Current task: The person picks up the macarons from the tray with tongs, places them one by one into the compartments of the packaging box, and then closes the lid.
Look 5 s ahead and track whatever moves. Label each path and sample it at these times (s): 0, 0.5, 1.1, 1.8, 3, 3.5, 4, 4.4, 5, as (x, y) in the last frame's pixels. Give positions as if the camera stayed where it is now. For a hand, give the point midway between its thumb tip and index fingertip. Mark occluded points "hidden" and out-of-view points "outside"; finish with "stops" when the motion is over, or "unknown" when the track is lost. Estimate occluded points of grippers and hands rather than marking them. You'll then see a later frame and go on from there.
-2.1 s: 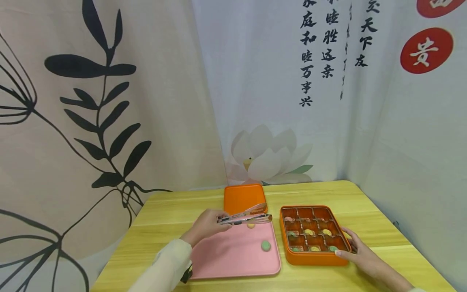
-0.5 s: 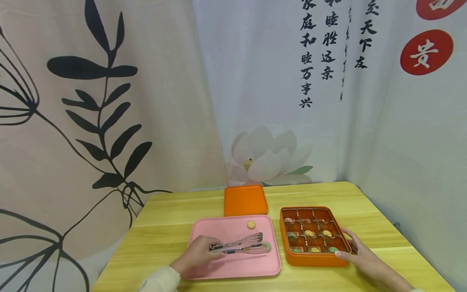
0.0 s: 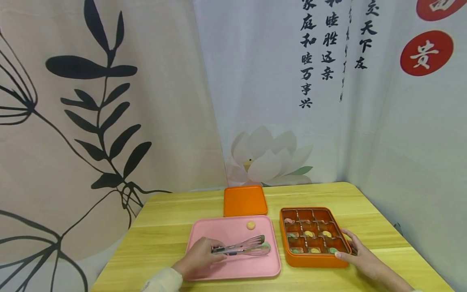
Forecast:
metal tongs: (240, 248) (241, 248) (240, 248) (238, 244) (245, 229) (254, 223) (266, 216) (277, 211) (285, 210)
green macaron: (266, 247) (265, 246) (263, 244) (261, 240) (267, 225) (277, 218) (287, 211) (297, 207) (305, 207)
left hand: (222, 255) (223, 255) (222, 255) (221, 251) (227, 237) (237, 229) (249, 225) (260, 217) (268, 217)

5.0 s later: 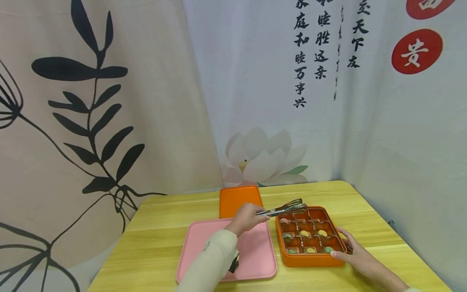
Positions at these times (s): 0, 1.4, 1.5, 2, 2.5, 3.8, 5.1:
metal tongs: (281, 210) (254, 210) (250, 210) (233, 211) (224, 217) (219, 219) (220, 220)
green macaron: (301, 206) (298, 218) stops
left hand: (264, 218) (236, 220) (233, 220) (218, 218) (209, 222) (204, 226) (205, 227)
right hand: (330, 238) (330, 239) (330, 239) (324, 237) (324, 237) (318, 235) (319, 234)

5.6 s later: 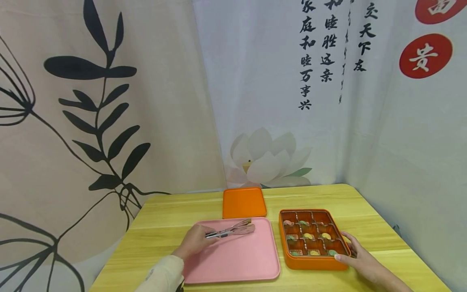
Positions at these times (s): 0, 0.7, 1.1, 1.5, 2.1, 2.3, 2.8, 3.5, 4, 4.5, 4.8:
metal tongs: (230, 230) (229, 230) (229, 230) (231, 227) (240, 219) (245, 217) (261, 212) (289, 209) (300, 211) (295, 209) (282, 206)
yellow macaron: (250, 227) (249, 226) (249, 225) (251, 222) (260, 215) (266, 213) (282, 208) (310, 206) (320, 209) (320, 223) (320, 223)
left hand: (214, 238) (213, 238) (214, 237) (216, 235) (224, 226) (228, 225) (242, 220) (271, 217) (280, 220) (277, 217) (265, 217)

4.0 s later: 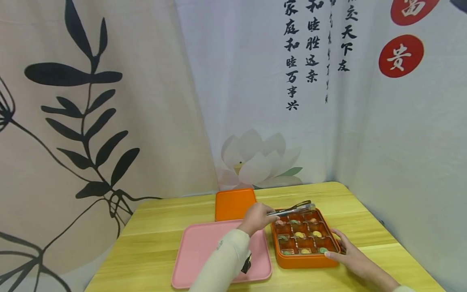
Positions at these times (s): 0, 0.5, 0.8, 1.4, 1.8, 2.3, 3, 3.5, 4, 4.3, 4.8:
metal tongs: (290, 210) (285, 208) (272, 206) (234, 202) (216, 200) (194, 205) (152, 213) (135, 216) (135, 221) (134, 225) (137, 230)
yellow macaron: (310, 207) (310, 221) stops
left hand: (271, 220) (268, 217) (256, 217) (221, 214) (206, 210) (183, 217) (141, 227) (129, 231) (134, 233) (135, 236) (139, 242)

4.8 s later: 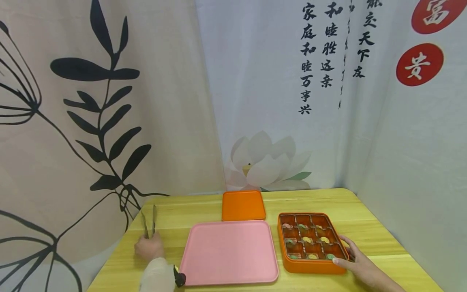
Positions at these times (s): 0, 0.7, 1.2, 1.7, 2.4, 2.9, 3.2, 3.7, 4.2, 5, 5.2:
left hand: (148, 237) (149, 240) (148, 233) (150, 221) (174, 203) (189, 197) (199, 196) (209, 200) (216, 204) (219, 207) (219, 207)
right hand: (332, 245) (333, 245) (332, 245) (333, 244) (333, 215) (305, 191) (287, 187) (265, 192) (257, 201) (258, 207) (259, 207)

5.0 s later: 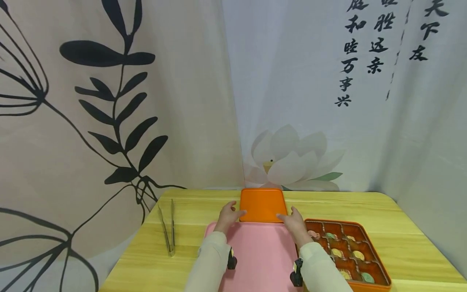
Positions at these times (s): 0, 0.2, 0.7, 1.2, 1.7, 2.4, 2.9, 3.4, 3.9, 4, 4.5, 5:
orange square lid: (263, 205) (263, 206) (262, 205) (262, 205) (262, 205) (263, 198) (265, 199) (271, 207) (272, 214) stops
right hand: (281, 209) (281, 210) (279, 210) (280, 208) (282, 209) (282, 206) (285, 207) (291, 206) (293, 211) stops

